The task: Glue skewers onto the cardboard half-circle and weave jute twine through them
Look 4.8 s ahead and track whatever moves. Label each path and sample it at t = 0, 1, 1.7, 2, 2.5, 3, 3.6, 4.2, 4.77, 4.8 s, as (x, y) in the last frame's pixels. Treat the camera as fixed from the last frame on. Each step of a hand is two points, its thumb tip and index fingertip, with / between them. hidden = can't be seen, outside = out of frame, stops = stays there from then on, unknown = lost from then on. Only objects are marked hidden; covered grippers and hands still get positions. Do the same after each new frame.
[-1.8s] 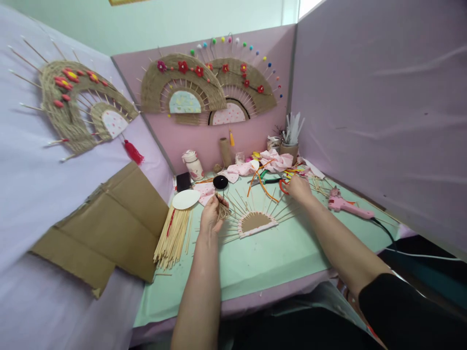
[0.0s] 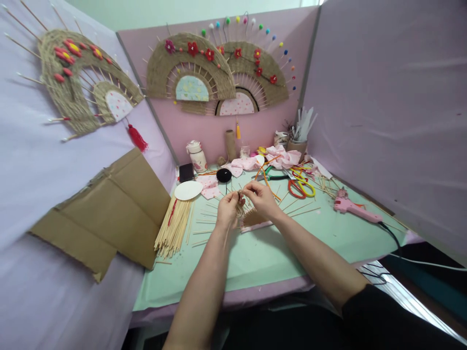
bundle of jute twine: (240, 205) (248, 214) (249, 214) (253, 211) (251, 212) (248, 226) stops
left hand: (240, 188)/(240, 196) (244, 202)/(245, 200) (245, 203)/(247, 205) (244, 201)/(246, 203) (242, 198)/(243, 200) (240, 212)/(241, 211) stops
right hand: (243, 190)/(245, 195) (243, 198)/(247, 201) (245, 202)/(250, 202) (248, 202)/(251, 203) (245, 200)/(248, 202) (245, 210)/(245, 214) (244, 208)/(246, 213) (243, 208)/(245, 213) (245, 212)/(246, 216) (245, 213)/(246, 216)

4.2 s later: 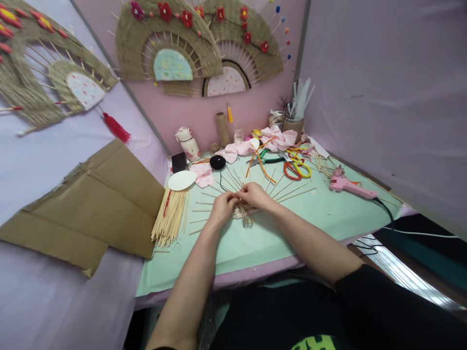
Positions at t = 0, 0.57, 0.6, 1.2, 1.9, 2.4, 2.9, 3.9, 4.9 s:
bundle of jute twine: (244, 212) (244, 213) (244, 213) (246, 213) (246, 211) (240, 203) (237, 199) (235, 195) (239, 200)
left hand: (236, 200)/(239, 200) (236, 198)/(238, 200) (236, 198)/(238, 200) (234, 201)/(236, 200) (236, 202)/(237, 201) (234, 196)/(237, 197) (231, 193)/(234, 194) (228, 189)/(227, 190) (233, 191)/(233, 192)
right hand: (238, 194)/(239, 199) (240, 199)/(241, 202) (239, 199)/(241, 202) (241, 201)/(241, 203) (241, 198)/(238, 199) (237, 194)/(234, 192) (235, 190)/(234, 191) (240, 184)/(241, 186) (237, 180)/(239, 185)

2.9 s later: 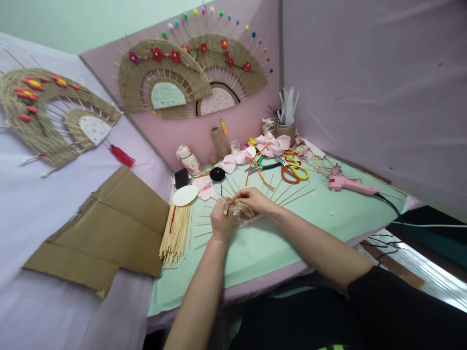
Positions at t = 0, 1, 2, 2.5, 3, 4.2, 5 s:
right hand: (234, 201)/(233, 202) (238, 195)/(240, 196) (235, 191)/(238, 195) (232, 195)/(235, 200) (236, 194)/(237, 198) (236, 199)/(236, 202) (235, 202)/(236, 205)

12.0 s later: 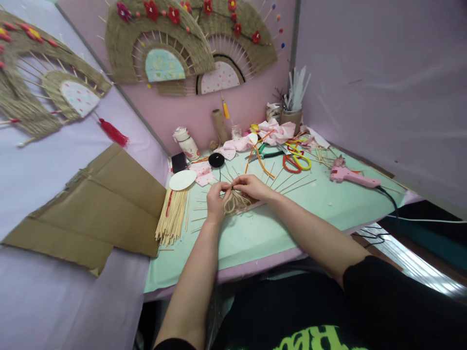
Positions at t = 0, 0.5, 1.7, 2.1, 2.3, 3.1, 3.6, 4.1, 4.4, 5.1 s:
bundle of jute twine: (235, 199) (237, 199) (238, 194) (231, 195) (215, 188) (186, 200) (158, 210) (169, 201) (175, 195) (207, 176)
ball of black yarn: (216, 159) (216, 159) (216, 159) (216, 159) (216, 159) (210, 157) (218, 105) (293, 106) (299, 134) (292, 134)
left hand: (230, 188)/(230, 189) (231, 188)/(230, 189) (230, 186)/(229, 187) (223, 185)/(220, 184) (207, 182)/(199, 179) (173, 192)/(169, 193) (150, 204)/(137, 202) unknown
right hand: (233, 187)/(232, 187) (230, 187)/(232, 188) (238, 181)/(238, 182) (229, 178)/(227, 183) (225, 170)/(224, 169) (213, 163)/(211, 153) (222, 114)/(215, 99) (297, 105)/(286, 106) (301, 128)/(298, 129) (208, 181)/(205, 166)

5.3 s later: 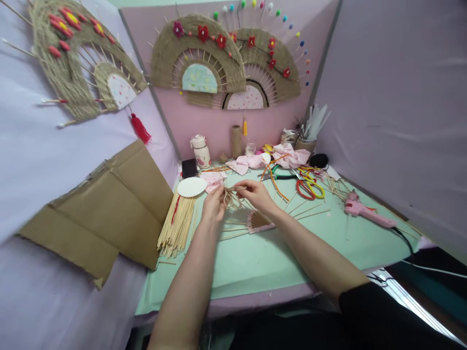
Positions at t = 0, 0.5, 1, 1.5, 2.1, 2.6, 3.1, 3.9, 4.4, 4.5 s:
bundle of jute twine: (233, 196) (248, 204) (231, 191) (242, 186) (250, 191) (246, 191) (240, 194) stops
left hand: (227, 184)/(227, 185) (246, 197)/(244, 195) (225, 185)/(220, 191) (232, 193)/(230, 195) (242, 199)/(245, 196) (239, 196)/(240, 194) (238, 192)/(241, 193) stops
right hand: (235, 189)/(234, 187) (243, 182)/(244, 185) (237, 190)/(241, 189) (252, 176)/(253, 175) (256, 174)/(257, 175) (247, 182)/(248, 187) (241, 194)/(240, 196) (244, 191)/(242, 191) (241, 193)/(240, 195) (240, 194)/(240, 196)

